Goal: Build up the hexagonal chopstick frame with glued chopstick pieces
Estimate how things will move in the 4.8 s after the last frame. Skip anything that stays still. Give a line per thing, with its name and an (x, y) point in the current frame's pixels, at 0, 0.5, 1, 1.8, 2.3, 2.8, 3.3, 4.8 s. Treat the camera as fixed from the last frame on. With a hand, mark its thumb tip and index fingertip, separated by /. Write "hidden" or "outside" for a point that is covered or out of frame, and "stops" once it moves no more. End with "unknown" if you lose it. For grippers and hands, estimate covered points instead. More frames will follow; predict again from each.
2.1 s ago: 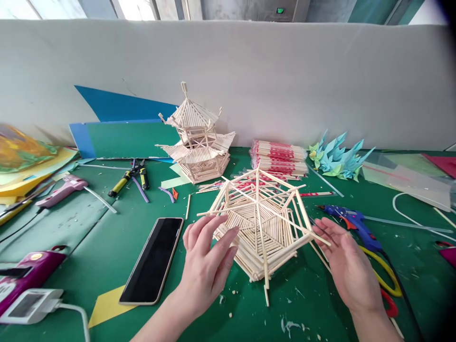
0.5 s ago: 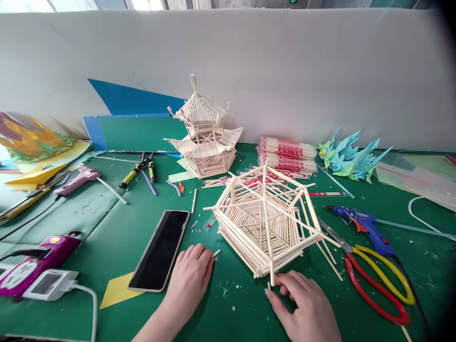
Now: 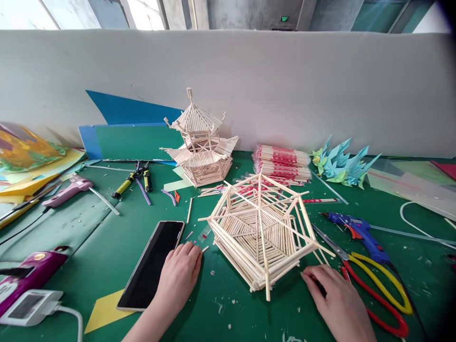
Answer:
hexagonal chopstick frame: (261, 231) (261, 231) (261, 230) (255, 224) stops
short chopstick piece: (204, 251) (204, 251) (204, 251) (204, 251) (204, 251) (204, 251) (204, 251) (202, 242)
left hand: (200, 252)/(200, 260) (202, 242)/(204, 236) (203, 238)/(210, 222) (205, 210)/(212, 199) (219, 260)/(208, 223) (230, 263)/(235, 254) (227, 265)/(234, 250) (194, 246)/(197, 253)
right hand: (302, 278)/(303, 279) (334, 252)/(329, 239) (329, 241)/(308, 226) (306, 268)/(290, 250) (322, 255)/(310, 239) (298, 271)/(301, 249) (295, 270)/(295, 255) (313, 247)/(315, 240)

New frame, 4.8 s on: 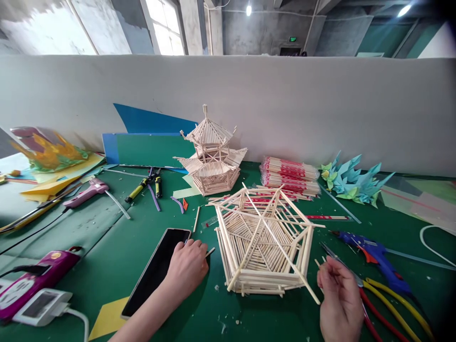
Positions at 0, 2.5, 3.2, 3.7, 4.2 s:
short chopstick piece: (209, 253) (228, 293) stops
left hand: (201, 256)/(203, 264) (223, 309)/(228, 310) (221, 307)/(224, 306) stops
right hand: (324, 268)/(326, 260) (266, 268)/(253, 268) (261, 271)/(245, 273) stops

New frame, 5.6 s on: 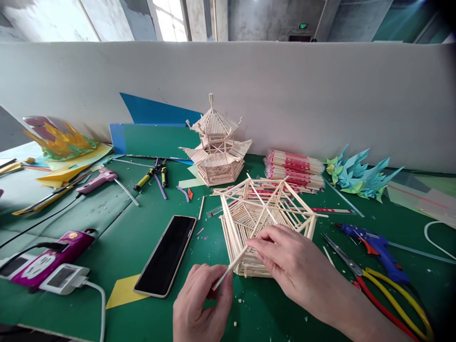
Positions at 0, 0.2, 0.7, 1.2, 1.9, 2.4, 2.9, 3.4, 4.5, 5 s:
short chopstick piece: (231, 268) (231, 269) (231, 268) (234, 266) (239, 258) (236, 263) (232, 269) stops
left hand: (227, 278)/(231, 280) (228, 277)/(231, 279) (227, 276)/(231, 279) (231, 272)/(235, 276) (231, 274)/(234, 266) (227, 279)/(231, 275) (223, 286)/(227, 282) (235, 273)/(238, 267) stops
right hand: (260, 252)/(249, 254) (260, 251)/(250, 257) (259, 251)/(252, 257) (259, 244)/(250, 250) (261, 237)/(251, 242) (256, 241)/(247, 246) (253, 244)/(243, 248) (255, 244)/(243, 248) (258, 243)/(246, 243) (258, 243)/(247, 244)

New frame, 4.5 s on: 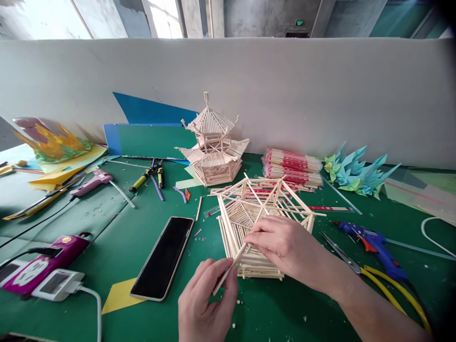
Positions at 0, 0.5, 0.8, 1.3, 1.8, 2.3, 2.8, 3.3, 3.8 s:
left hand: (233, 272)/(235, 268) (232, 275)/(235, 269) (233, 274)/(235, 268) (233, 273)/(235, 271) (234, 271)/(235, 270) (234, 272)/(236, 269) (226, 279)/(230, 269) (230, 276)/(234, 267) (233, 277)/(234, 267)
right hand: (255, 244)/(243, 245) (255, 245)/(244, 246) (254, 244)/(244, 246) (250, 248)/(241, 250) (248, 244)/(251, 252) (245, 245)/(247, 252) (247, 244)/(248, 252) (249, 241)/(249, 250) (250, 242)/(248, 248)

